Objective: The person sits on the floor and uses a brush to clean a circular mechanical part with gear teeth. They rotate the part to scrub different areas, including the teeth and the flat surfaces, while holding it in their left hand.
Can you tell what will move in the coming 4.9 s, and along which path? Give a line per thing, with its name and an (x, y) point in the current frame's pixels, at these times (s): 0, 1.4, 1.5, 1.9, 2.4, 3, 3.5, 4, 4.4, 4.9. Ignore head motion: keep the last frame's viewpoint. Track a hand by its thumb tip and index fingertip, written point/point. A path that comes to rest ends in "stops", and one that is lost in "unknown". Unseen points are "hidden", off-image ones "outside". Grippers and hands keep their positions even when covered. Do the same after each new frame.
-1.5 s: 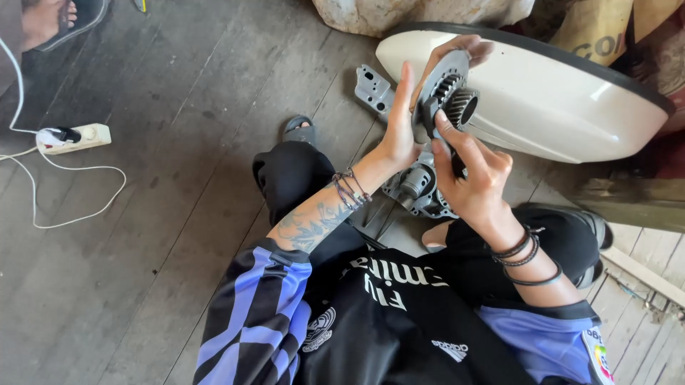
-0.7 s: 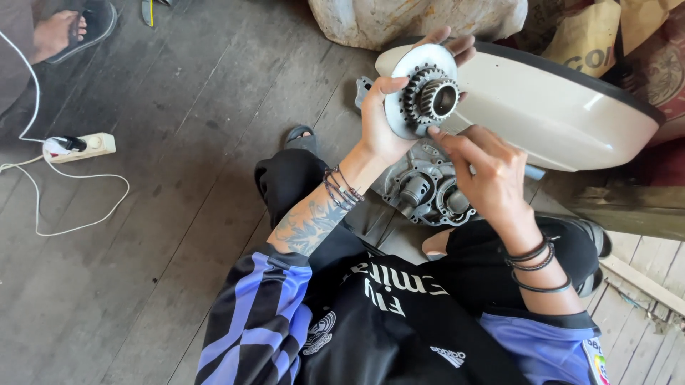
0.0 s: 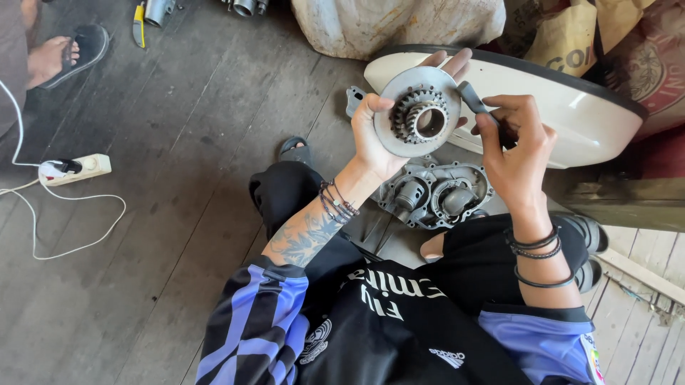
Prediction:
round metal disc with gear teeth: (418, 112) (446, 92) (449, 94) (449, 96) (443, 114) (444, 119) (445, 116) (444, 113) (443, 113) (445, 127)
dark grey toothbrush-style brush: (501, 129) (508, 119) (507, 117) (496, 124) (506, 128) (507, 132) (517, 129) stops
left hand: (395, 99)/(443, 58) (457, 119)/(445, 89) (460, 122)/(447, 93) (461, 122)/(446, 93) (448, 137)/(439, 104) (442, 140)/(439, 111) (447, 131)/(442, 107) (448, 131)/(440, 104) (446, 133)/(437, 105) (453, 147)/(443, 118)
right hand: (484, 112)/(489, 105) (517, 104)/(528, 98) (513, 103)/(524, 100) (488, 105)/(502, 112) (475, 114)/(488, 117) (477, 114)/(483, 111) (492, 104)/(496, 106) (486, 106)/(494, 108) (479, 111)/(488, 115) (466, 124)/(469, 116)

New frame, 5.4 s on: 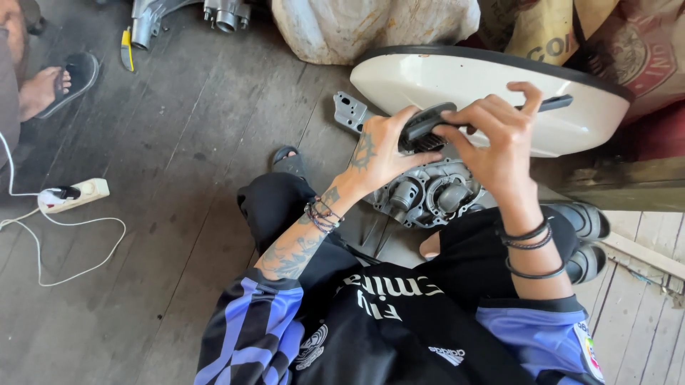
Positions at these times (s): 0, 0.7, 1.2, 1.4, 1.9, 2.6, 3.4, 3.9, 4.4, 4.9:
round metal disc with gear teeth: (426, 127) (429, 130) (431, 120) (433, 122) (433, 140) (393, 95) (412, 118) (417, 121) (420, 122) (411, 112)
dark grey toothbrush-style brush: (499, 115) (521, 102) (506, 113) (505, 120) (492, 121) (456, 140) (491, 114) (486, 115) (490, 117) (518, 96)
left hand: (446, 157)/(424, 122) (447, 161)/(425, 128) (430, 138)/(433, 104) (438, 145)/(436, 113) (441, 155)/(438, 118) (409, 108)/(393, 79) (438, 139)/(420, 103) (441, 140)/(426, 109) (441, 142)/(431, 110) (431, 138)/(410, 100)
right hand: (432, 122)/(447, 121) (476, 94)/(490, 96) (477, 116)/(476, 109) (471, 111)/(475, 117) (458, 111)/(460, 124) (449, 130)/(449, 109) (471, 107)/(474, 105) (466, 112)/(469, 113) (465, 115)/(465, 119) (497, 79)/(500, 86)

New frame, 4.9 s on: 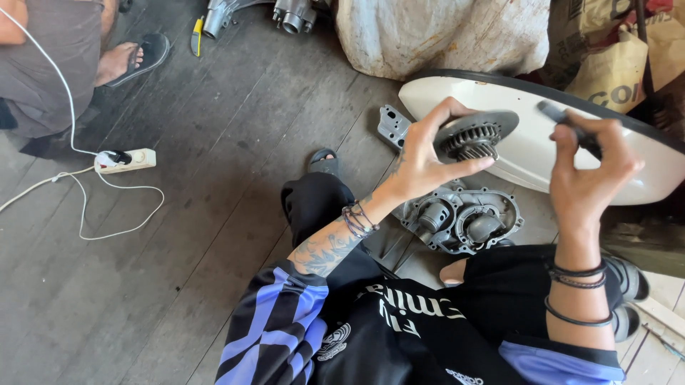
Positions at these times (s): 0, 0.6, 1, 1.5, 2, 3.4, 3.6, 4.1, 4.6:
round metal disc with gear teeth: (474, 136) (460, 113) (469, 121) (471, 124) (474, 128) (455, 103) (462, 116) (475, 124) (474, 130)
dark grey toothbrush-style brush: (583, 137) (507, 159) (505, 158) (514, 158) (520, 159) (546, 170) (574, 152) (576, 149) (554, 155)
left hand: (490, 164)/(474, 124) (467, 142)/(456, 95) (476, 153)/(474, 90) (476, 157)/(478, 94) (480, 161)/(481, 99) (444, 107)/(456, 77) (444, 106)/(465, 54) (470, 118)/(496, 77) (479, 127)/(493, 87)
right hand: (563, 117)/(565, 124) (515, 149)/(541, 121) (508, 145)/(523, 127) (514, 146)/(526, 130) (518, 147)/(530, 126) (517, 151)/(534, 140) (529, 145)/(538, 147) (495, 155)/(525, 155) (473, 172)/(506, 169)

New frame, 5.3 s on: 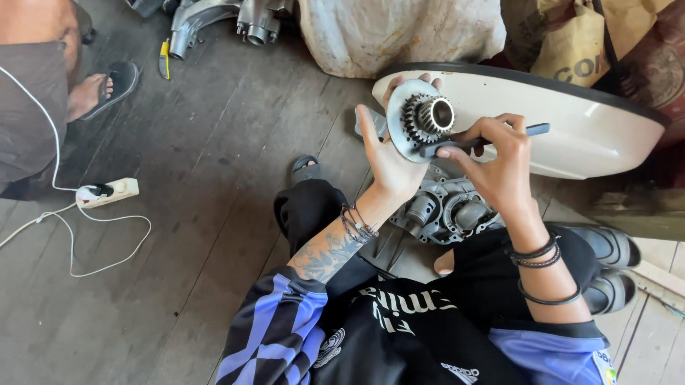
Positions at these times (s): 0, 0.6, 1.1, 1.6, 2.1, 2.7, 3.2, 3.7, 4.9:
round metal disc with gear teeth: (420, 120) (415, 116) (416, 118) (423, 119) (432, 128) (452, 150) (449, 150) (472, 233) (446, 233)
dark grey toothbrush-style brush: (485, 140) (459, 168) (458, 168) (499, 163) (500, 147) (531, 130) (534, 128) (484, 109) (477, 232)
left hand: (356, 107)/(400, 79) (381, 115)/(402, 86) (384, 115)/(404, 88) (387, 102)/(416, 84) (385, 103)/(433, 80) (409, 112)/(473, 118) (408, 110)/(476, 123) (459, 110)/(495, 107) (454, 142)/(489, 150)
right hand: (433, 154)/(458, 144) (423, 160)/(441, 165) (423, 163)/(446, 171) (444, 161)/(476, 165) (486, 127)/(492, 139) (472, 137)/(483, 133) (484, 127)/(494, 128) (456, 95)/(461, 94) (444, 253)/(449, 213)

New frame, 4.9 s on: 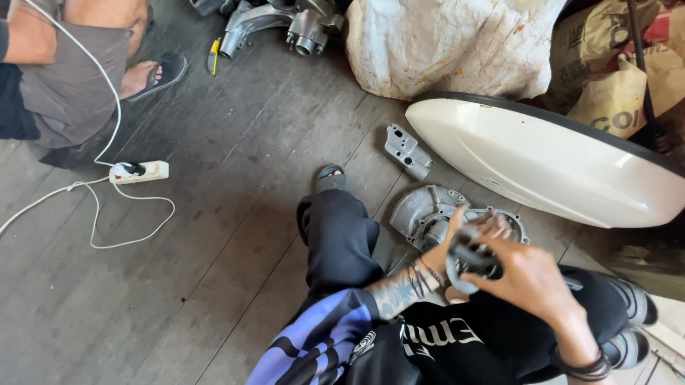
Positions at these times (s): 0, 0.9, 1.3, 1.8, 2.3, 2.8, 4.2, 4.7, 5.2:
round metal disc with gear teeth: (470, 260) (501, 139) (518, 153) (514, 155) (499, 152) (507, 161) (508, 163) (492, 155) (494, 162)
dark grey toothbrush-style brush: (501, 264) (583, 182) (552, 198) (548, 197) (535, 185) (528, 199) (577, 170) (580, 161) (574, 162)
left hand: (489, 174)/(523, 186) (473, 119)/(540, 111) (511, 174)/(537, 104) (506, 176)/(541, 109) (512, 188)/(501, 103) (527, 204)/(524, 124) (514, 160)/(540, 144) (482, 127)/(520, 134) (495, 141)/(519, 151)
right hand: (465, 280)/(475, 242) (544, 180)/(571, 159) (495, 184)/(535, 147) (498, 182)/(537, 151) (528, 196)/(551, 176) (523, 201)/(526, 195) (528, 168)/(543, 165) (552, 158)/(555, 155) (521, 169)/(539, 163)

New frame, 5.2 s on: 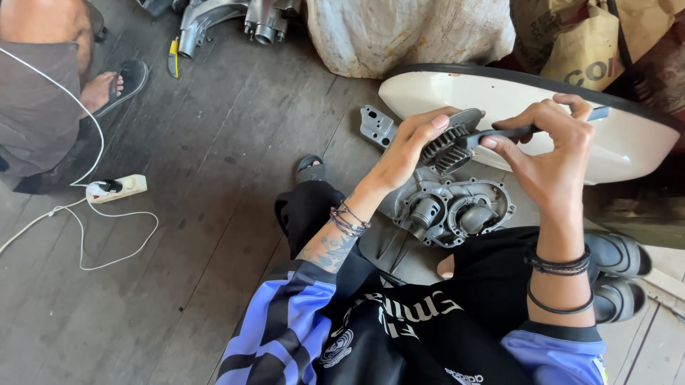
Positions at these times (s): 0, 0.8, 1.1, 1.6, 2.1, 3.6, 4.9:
round metal disc with gear teeth: (451, 139) (454, 139) (434, 118) (421, 105) (430, 106) (439, 116) (415, 121)
dark grey toothbrush-style brush: (533, 128) (526, 140) (534, 150) (475, 161) (461, 173) (464, 168) (456, 176)
left hand: (446, 116)/(476, 123) (446, 117)/(479, 111) (409, 91)/(460, 82) (385, 89)/(438, 62) (407, 118)/(430, 61) (423, 99)/(443, 73) (394, 108)/(420, 67)
right hand: (479, 143)/(499, 133) (482, 140)/(504, 138) (490, 126)/(510, 145) (455, 152)/(463, 148) (446, 155)/(457, 161) (455, 156)/(461, 154) (439, 163)/(438, 162)

